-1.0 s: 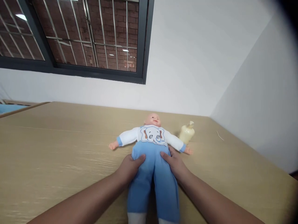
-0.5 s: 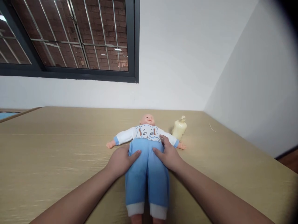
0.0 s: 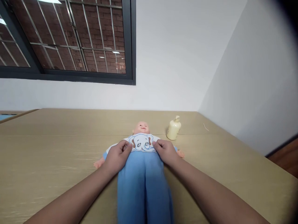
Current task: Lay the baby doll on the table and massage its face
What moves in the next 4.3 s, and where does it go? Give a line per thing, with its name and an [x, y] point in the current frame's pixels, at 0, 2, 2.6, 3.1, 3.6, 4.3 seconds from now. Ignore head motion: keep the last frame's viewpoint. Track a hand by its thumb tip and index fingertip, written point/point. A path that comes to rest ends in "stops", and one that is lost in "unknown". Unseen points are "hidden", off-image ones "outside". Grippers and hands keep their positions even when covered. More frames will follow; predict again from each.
left hand: [132, 144]/[130, 149] [141, 126]/[141, 124] stops
right hand: [153, 142]/[162, 150] [146, 126]/[147, 123] stops

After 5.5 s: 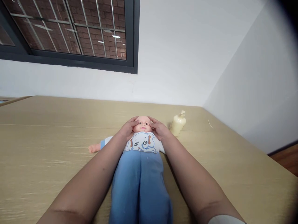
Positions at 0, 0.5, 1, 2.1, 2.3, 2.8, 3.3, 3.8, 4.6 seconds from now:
left hand: [142, 122]/[142, 118] [143, 120]/[141, 118] [141, 121]/[140, 117] [142, 122]/[142, 118] [143, 122]/[140, 118] [143, 122]/[141, 118] [143, 121]/[141, 118] [143, 121]/[141, 118] [145, 130]/[141, 116]
right hand: [148, 122]/[147, 117] [145, 120]/[145, 118] [148, 123]/[148, 117] [147, 123]/[147, 117] [146, 122]/[147, 117] [147, 123]/[147, 117] [145, 122]/[147, 117] [146, 120]/[146, 118] [144, 131]/[143, 120]

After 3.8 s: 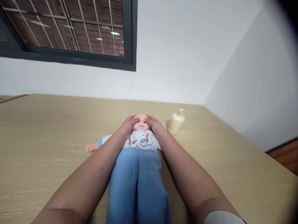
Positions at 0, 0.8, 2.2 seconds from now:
left hand: [141, 119]/[140, 116] [143, 128]/[139, 114] [140, 126]/[140, 117]
right hand: [144, 118]/[144, 116] [142, 130]/[141, 118] [145, 127]/[145, 115]

